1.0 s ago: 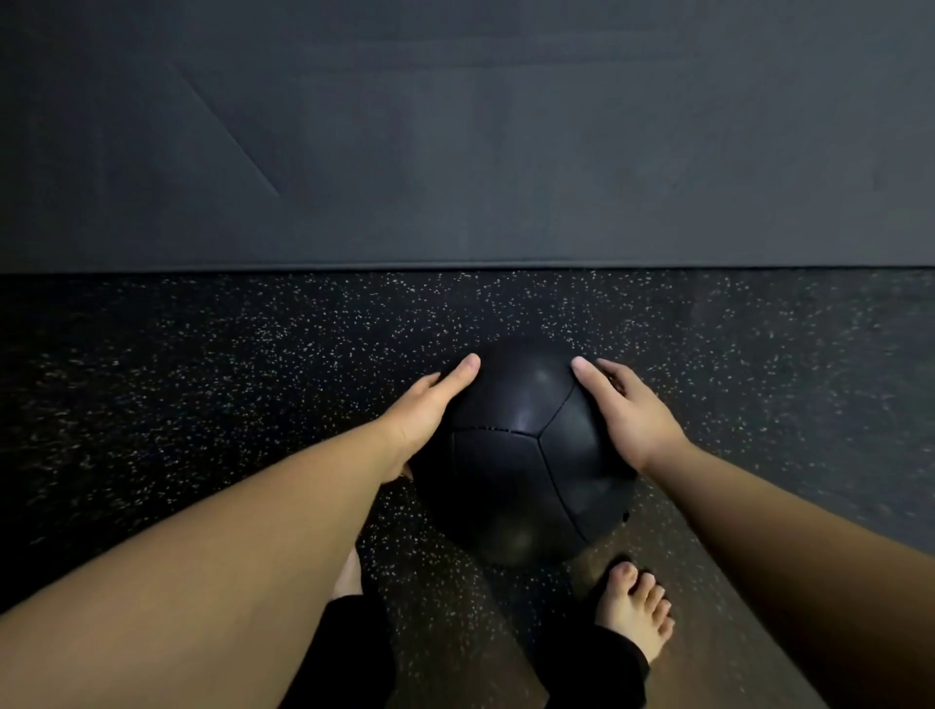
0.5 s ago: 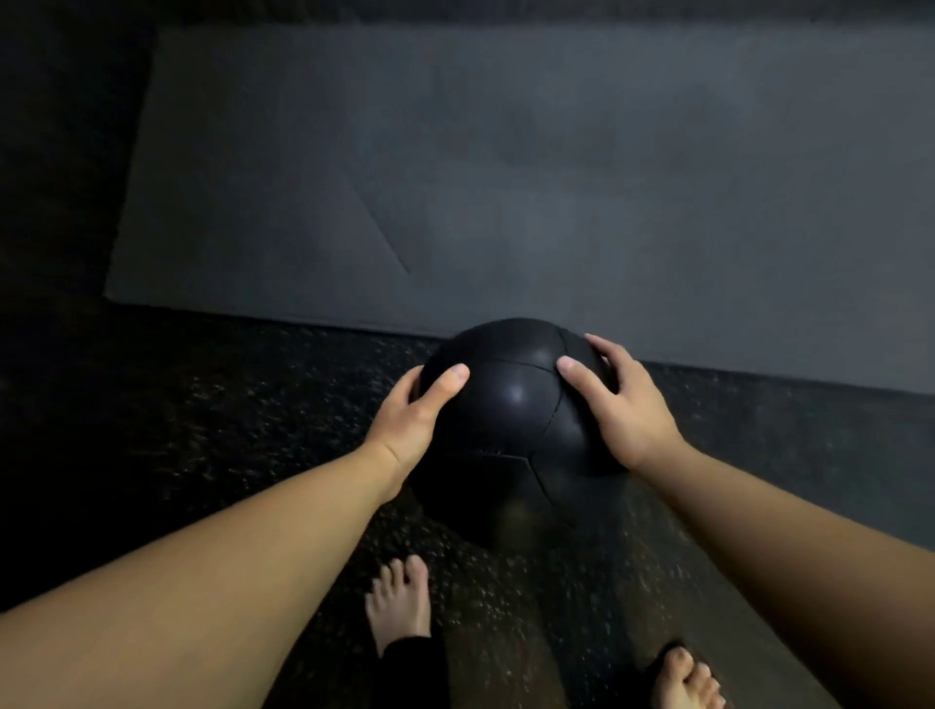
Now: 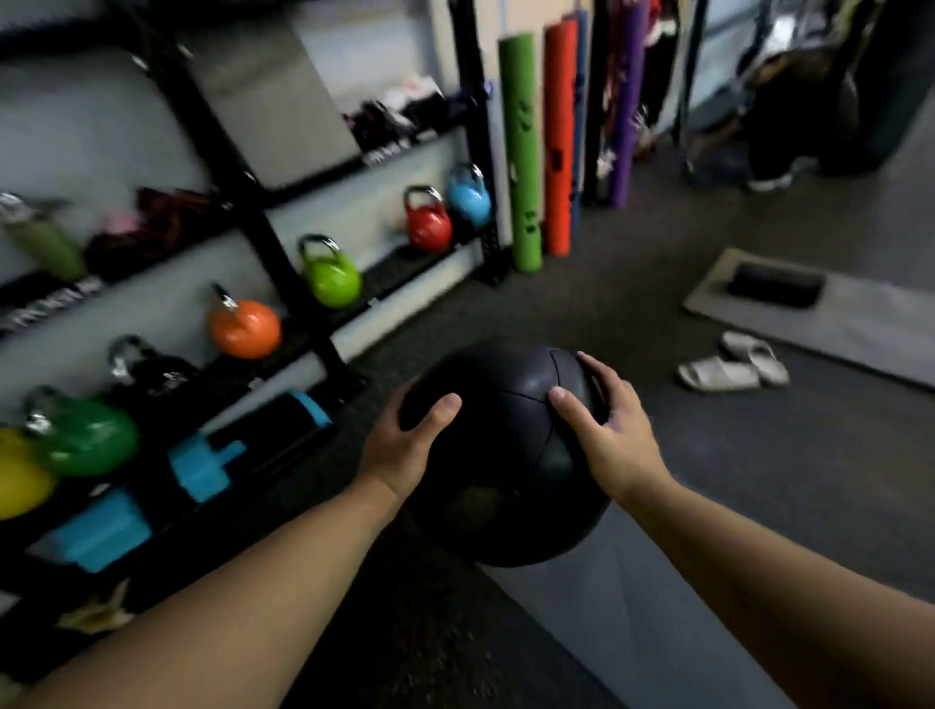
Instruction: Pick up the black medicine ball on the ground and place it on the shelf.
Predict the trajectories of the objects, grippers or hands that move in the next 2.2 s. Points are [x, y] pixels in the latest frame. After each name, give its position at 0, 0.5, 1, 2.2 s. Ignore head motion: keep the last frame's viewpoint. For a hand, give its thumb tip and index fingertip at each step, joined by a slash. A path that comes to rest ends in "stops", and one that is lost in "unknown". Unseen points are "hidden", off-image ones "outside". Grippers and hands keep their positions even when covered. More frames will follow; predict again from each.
black medicine ball: [505, 452] [30, 11] outside outside
left hand: [454, 399]/[438, 385] outside outside outside
right hand: [557, 392]/[574, 350] outside outside outside

